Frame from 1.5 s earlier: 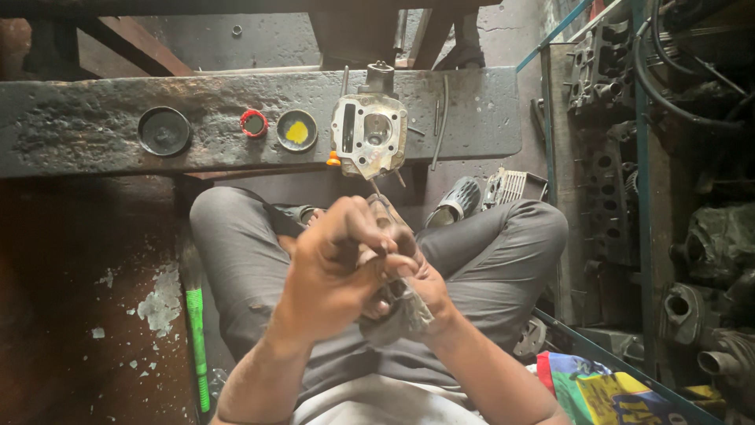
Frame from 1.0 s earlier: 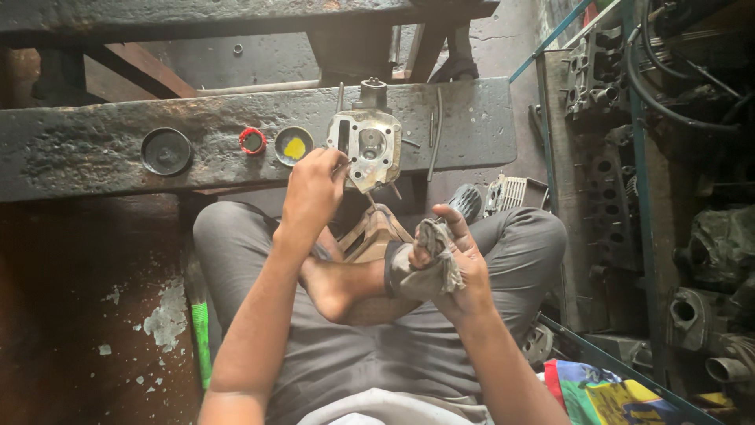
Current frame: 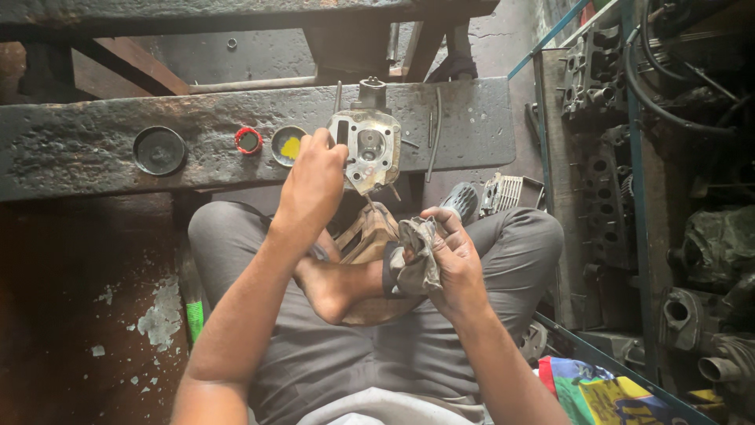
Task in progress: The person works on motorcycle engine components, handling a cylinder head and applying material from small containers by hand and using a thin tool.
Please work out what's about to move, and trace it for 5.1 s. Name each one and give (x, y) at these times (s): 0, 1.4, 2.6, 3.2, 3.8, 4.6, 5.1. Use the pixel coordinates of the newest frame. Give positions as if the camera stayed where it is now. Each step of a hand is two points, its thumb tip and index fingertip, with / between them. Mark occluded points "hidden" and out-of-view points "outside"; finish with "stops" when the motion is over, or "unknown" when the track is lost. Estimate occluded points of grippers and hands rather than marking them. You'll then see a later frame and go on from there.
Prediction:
grey rag: (416, 257) (467, 230) (459, 154) stops
dark purple cloth: (452, 68) (452, 68) (473, 58) (420, 194) (370, 197) (427, 175) (505, 162)
left hand: (335, 165)/(343, 161) (374, 138)/(363, 120) (379, 90)/(351, 67) (389, 114)/(364, 89) (388, 119)/(361, 92) stops
right hand: (429, 230)/(426, 215) (511, 239)/(475, 210) (468, 63)/(473, 61) (433, 179)/(427, 173) (374, 182)/(377, 181) (382, 185)/(389, 182) (532, 69)/(540, 69)

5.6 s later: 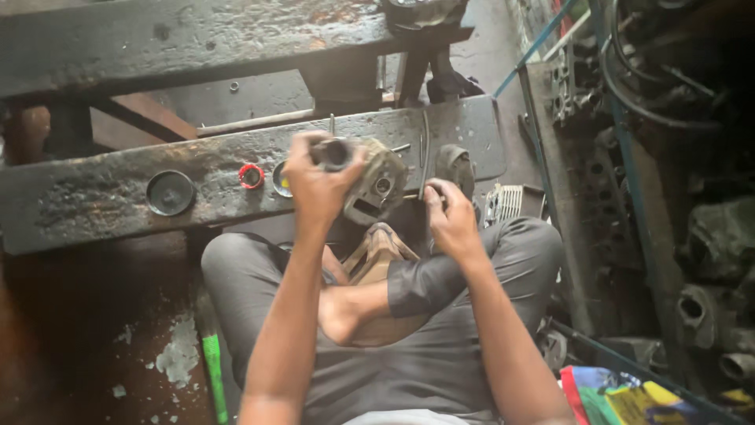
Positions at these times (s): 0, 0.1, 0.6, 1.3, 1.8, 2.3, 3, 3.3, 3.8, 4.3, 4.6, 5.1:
motorcycle cylinder head with intake pipe: (368, 179) (364, 185) (415, 287) (409, 300) (413, 294) (386, 257) (362, 180) (369, 169) (374, 165) stops
grey rag: (454, 168) (454, 168) (454, 168) (454, 168) (454, 168) (454, 168) (454, 168) (454, 168) (454, 168) (442, 166) (438, 168) (373, 262)
left hand: (360, 144)/(329, 136) (325, 149)/(307, 154) (302, 325)/(295, 272) (318, 381)/(293, 344) (341, 355)/(316, 311) (379, 315)/(370, 276) (365, 224)/(357, 209) (372, 211)/(366, 201) (382, 202)/(372, 194) (366, 216)/(348, 211) (364, 224)/(336, 211) (356, 228)/(364, 227)
right hand: (423, 188)/(423, 180) (432, 198)/(423, 190) (507, 210)/(455, 180) (457, 202)/(398, 215) (478, 202)/(426, 170) (385, 167)/(364, 162) (396, 153)/(395, 145) (399, 157)/(392, 149) (401, 156)/(394, 151) (444, 167)/(467, 137) (452, 172)/(458, 163) (398, 281)/(390, 257)

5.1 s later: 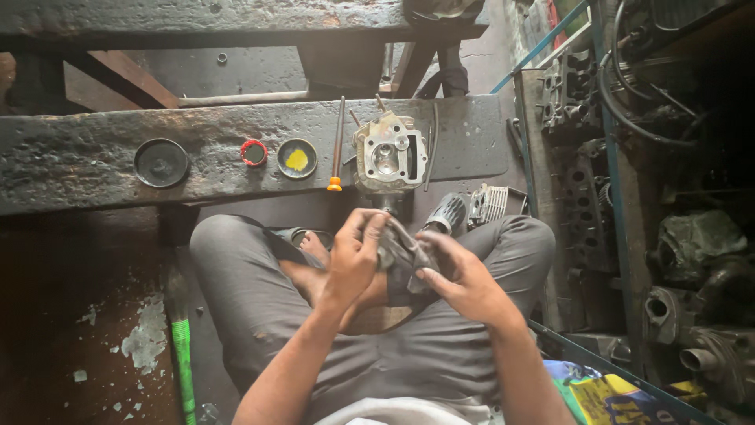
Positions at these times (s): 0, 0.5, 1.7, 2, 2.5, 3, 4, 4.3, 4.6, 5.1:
motorcycle cylinder head with intake pipe: (390, 155) (390, 155) (397, 155) (405, 150) stops
grey rag: (402, 254) (423, 213) (417, 201) (418, 233) (345, 282) (385, 265) (457, 135) stops
thin grey rubber tube: (434, 144) (434, 144) (434, 144) (434, 144) (434, 144) (470, 162) (510, 202) (465, 215) (433, 236) hidden
left hand: (385, 218)/(391, 218) (405, 220)/(355, 184) (408, 221)/(356, 166) (397, 242)/(385, 202) (367, 281)/(351, 279) (405, 278)/(399, 245) (490, 130)/(463, 122) (463, 173)/(460, 160) (425, 193)/(397, 164) (416, 216)/(398, 161)
right hand: (423, 274)/(415, 250) (412, 217)/(411, 205) (413, 204)/(400, 184) (419, 247)/(411, 234) (438, 190)/(440, 196) (452, 203)/(440, 215) (498, 253)/(493, 261) (470, 251)/(465, 242) (447, 189)/(442, 172) (384, 209)/(370, 205)

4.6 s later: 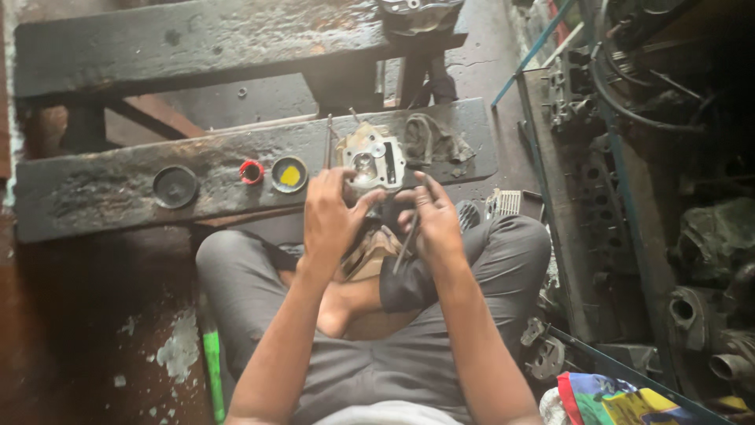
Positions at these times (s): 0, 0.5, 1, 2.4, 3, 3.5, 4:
motorcycle cylinder head with intake pipe: (372, 163) (372, 163) (371, 161) (368, 163) (373, 169) (361, 172) (350, 162)
left hand: (384, 197)/(356, 172) (389, 221)/(365, 170) (383, 227)/(365, 174) (369, 229)/(358, 180) (328, 185)/(322, 164) (329, 182)/(328, 173) (320, 173)/(316, 162)
right hand: (417, 193)/(415, 178) (376, 219)/(362, 216) (385, 213)/(370, 211) (360, 222)/(359, 211) (380, 215)/(378, 212) (349, 211)/(354, 202) (345, 202)/(349, 189)

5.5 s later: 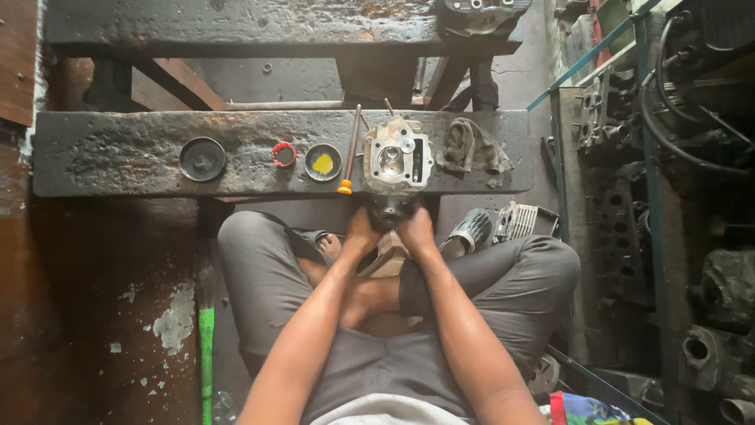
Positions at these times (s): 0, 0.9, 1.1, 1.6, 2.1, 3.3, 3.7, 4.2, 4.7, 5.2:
left hand: (386, 226)/(370, 213) (288, 176)/(286, 152) (288, 176)/(287, 152) (289, 174)/(284, 147) (403, 209)/(393, 172) (402, 209)/(399, 170) (404, 209)/(398, 165) (404, 210)/(385, 159) (404, 208)/(386, 162) (454, 199)/(439, 160)
right hand: (402, 214)/(405, 204) (396, 227)/(402, 210) (393, 226)/(398, 213) (395, 226)/(400, 212) (397, 212)/(399, 206) (396, 212)/(395, 211) stops

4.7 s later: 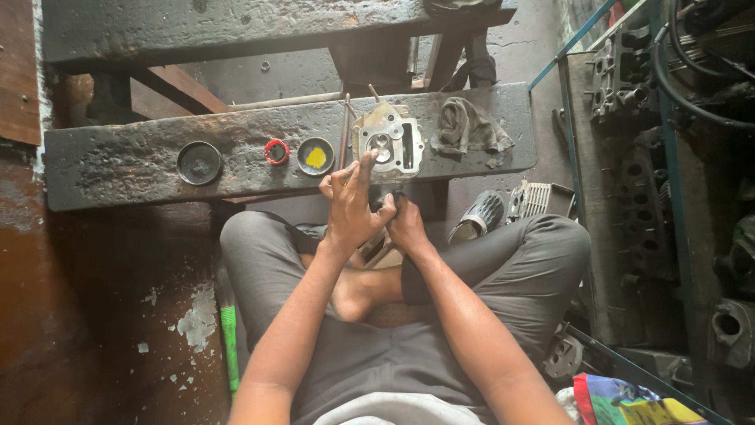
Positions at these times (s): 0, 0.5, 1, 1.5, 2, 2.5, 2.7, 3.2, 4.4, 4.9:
grey rag: (468, 128) (468, 128) (486, 133) (468, 133) stops
left hand: (390, 197)/(364, 152) (439, 183)/(418, 144) (464, 126)/(462, 121) (339, 198)/(325, 192) (375, 209)/(367, 202) (374, 214)/(370, 201) (373, 215)/(370, 201) (385, 210)/(383, 207) (386, 238)/(386, 233) (373, 195)/(355, 175)
right hand: (387, 204)/(389, 202) (385, 210)/(386, 203) (391, 217)/(392, 206) (388, 218)/(391, 204) (389, 231)/(393, 226) (396, 215)/(398, 206) (395, 215)/(402, 205) (377, 221)/(381, 217) (400, 213)/(389, 208) (386, 213)/(383, 205)

